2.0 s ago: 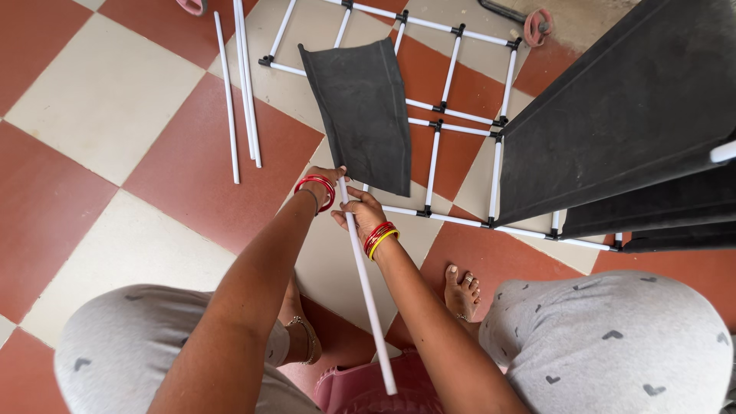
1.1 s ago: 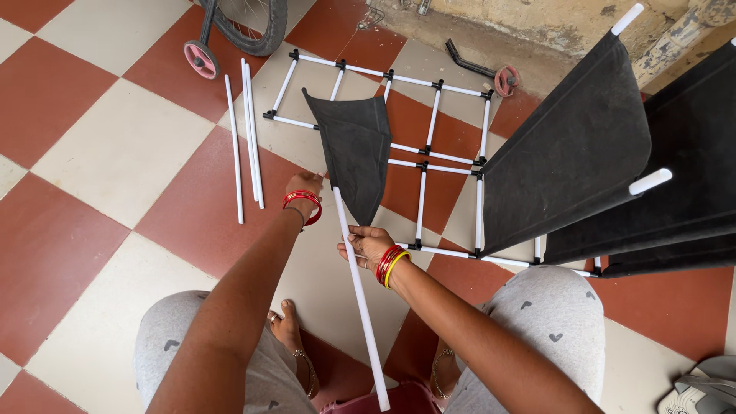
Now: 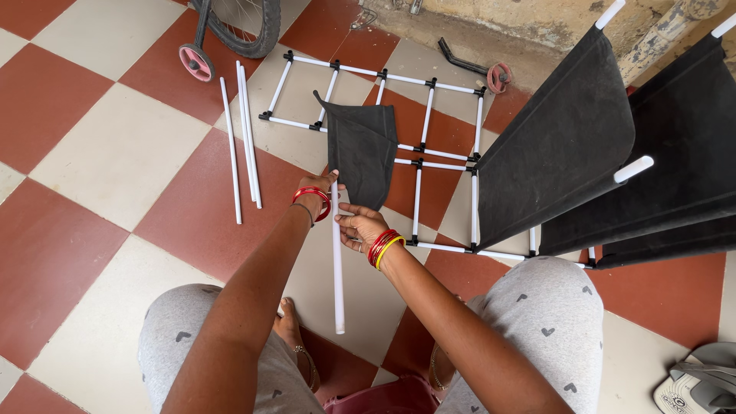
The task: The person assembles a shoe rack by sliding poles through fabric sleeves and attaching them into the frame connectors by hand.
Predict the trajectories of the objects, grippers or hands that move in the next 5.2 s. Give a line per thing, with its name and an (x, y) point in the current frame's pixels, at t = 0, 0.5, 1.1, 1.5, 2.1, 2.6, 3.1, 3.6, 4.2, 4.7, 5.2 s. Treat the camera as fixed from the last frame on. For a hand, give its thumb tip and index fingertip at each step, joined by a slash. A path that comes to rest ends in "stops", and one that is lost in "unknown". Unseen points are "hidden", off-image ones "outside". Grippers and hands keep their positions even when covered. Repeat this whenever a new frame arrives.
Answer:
black fabric shelf panel: (362, 149) (369, 142) (379, 132) (369, 141) (371, 132) (357, 132) (367, 129) (381, 122) (373, 151) (364, 160) (373, 166)
white plastic pole: (337, 236) (342, 227) (364, 202) (352, 196) (369, 168) (349, 162) (366, 136) (382, 123) (342, 153) (329, 171) (335, 176)
left hand: (337, 170)/(336, 181) (352, 174)/(353, 184) (361, 174)/(358, 186) (357, 172)/(350, 173) (373, 188)/(365, 187) (357, 177)/(350, 178) (373, 185)/(368, 187) (389, 177)/(381, 175) (361, 201)/(354, 202) (345, 222)/(335, 220) (313, 234)/(315, 228)
right hand: (337, 215)/(338, 205) (339, 228)/(341, 221) (363, 208)/(363, 205) (351, 224)/(353, 222) (360, 219)/(359, 219) (351, 240)/(349, 238) (366, 219)/(383, 213) (381, 198)/(401, 202) (382, 208)/(380, 219) (349, 240)/(350, 220) (334, 242)/(331, 219)

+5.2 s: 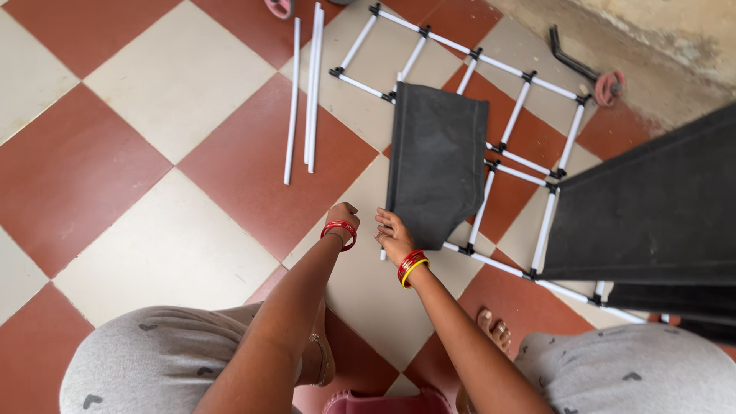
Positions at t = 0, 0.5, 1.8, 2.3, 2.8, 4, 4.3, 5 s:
white plastic pole: (292, 101) (292, 101) (299, 115) (321, 119) (391, 145) (447, 231) (439, 232) (441, 259)
left hand: (354, 218)/(357, 212) (302, 199)/(296, 188) (321, 201)/(313, 200) (343, 200)/(339, 204) (392, 222)/(389, 228) (420, 229)/(417, 238) (430, 232)/(430, 235) (417, 254)/(418, 256)
right hand: (376, 237)/(378, 211) (344, 218)/(342, 192) (366, 230)/(362, 224) (376, 237)/(373, 228) (412, 233)/(407, 222) (430, 254)/(426, 246) (424, 271)/(417, 260) (445, 240)/(449, 230)

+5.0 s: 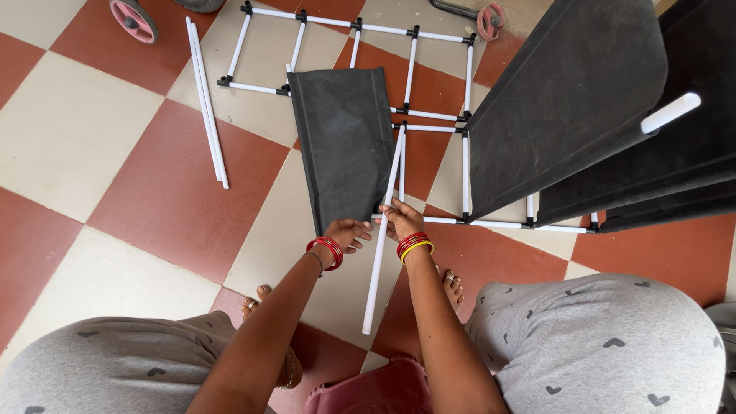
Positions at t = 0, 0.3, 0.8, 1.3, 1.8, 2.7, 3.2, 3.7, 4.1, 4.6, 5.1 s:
black fabric shelf panel: (344, 144) (344, 144) (344, 144) (338, 130) (307, 125) (254, 139) (254, 139) (254, 139) (254, 139) (250, 129) (247, 126)
white plastic pole: (305, 155) (305, 155) (305, 155) (301, 136) (260, 123) (214, 159) stops
white plastic pole: (384, 227) (381, 228) (373, 222) (369, 222) (362, 224) (336, 188) (369, 187) (412, 221) (440, 228) (458, 245) (454, 245)
left hand: (365, 229)/(368, 231) (314, 226)/(317, 224) (321, 232)/(308, 229) (327, 225)/(320, 226) (301, 207)/(296, 209) (302, 176)/(301, 174) (305, 144)/(304, 150) (345, 174)/(349, 177) (340, 184)/(341, 189) (323, 196)/(341, 178) (321, 198)/(344, 179)
right hand: (385, 207)/(387, 198) (377, 209)/(381, 199) (370, 209)/(375, 196) (367, 211)/(369, 198) (358, 213)/(359, 200) (335, 193)/(335, 175) (386, 199)/(376, 188) (370, 201)/(362, 181) (400, 206)/(391, 194) (410, 224)/(402, 213) (407, 225)/(395, 213)

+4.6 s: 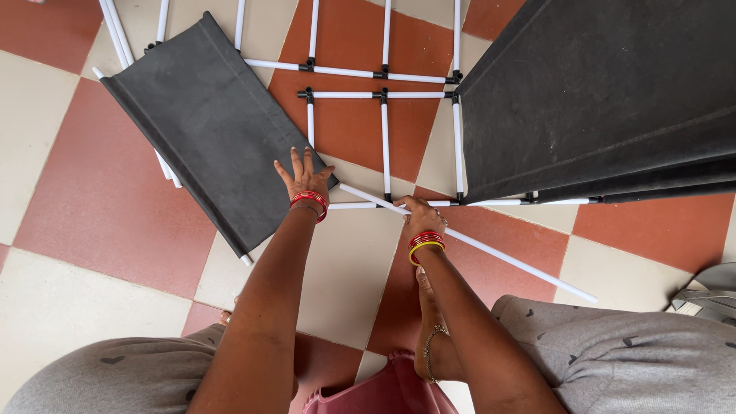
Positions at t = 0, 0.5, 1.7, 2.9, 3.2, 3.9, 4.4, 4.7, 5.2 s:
black fabric shelf panel: (216, 132) (212, 128) (210, 119) (133, 204) (164, 228) (180, 244) (188, 258) (186, 252) (119, 277)
white plastic pole: (171, 166) (171, 166) (181, 149) (204, 243) (224, 239) (244, 229) (228, 244) (236, 246) (174, 278)
white plastic pole: (462, 239) (458, 239) (430, 223) (364, 183) (379, 139) (455, 100) (415, 121) (405, 121) (391, 127)
left hand: (310, 190)/(329, 168) (309, 193)/(332, 169) (310, 180)/(311, 167) (203, 182)/(203, 175) (210, 182)/(212, 164) (260, 189)/(244, 161) (204, 226)/(167, 191) (138, 181)/(143, 171) (89, 190)/(115, 175)
right hand: (409, 218)/(399, 207) (405, 219)/(392, 207) (366, 195)/(356, 183) (290, 185)/(269, 173) (324, 156)/(304, 150) (267, 181)/(275, 159) (271, 177)/(285, 159) (271, 175)/(288, 159) (278, 159)/(275, 149)

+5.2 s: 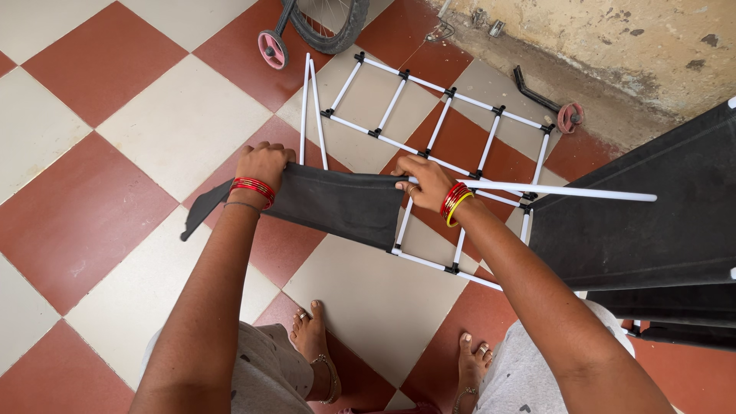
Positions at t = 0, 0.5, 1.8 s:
black fabric shelf panel: (316, 201) (309, 216) (321, 216)
white plastic pole: (483, 185) (464, 195) (474, 169)
left hand: (273, 163)/(290, 160) (302, 186)/(312, 182) (368, 189)/(364, 184)
right hand: (398, 183)/(401, 175) (394, 201)/(394, 191) (430, 177)/(425, 174)

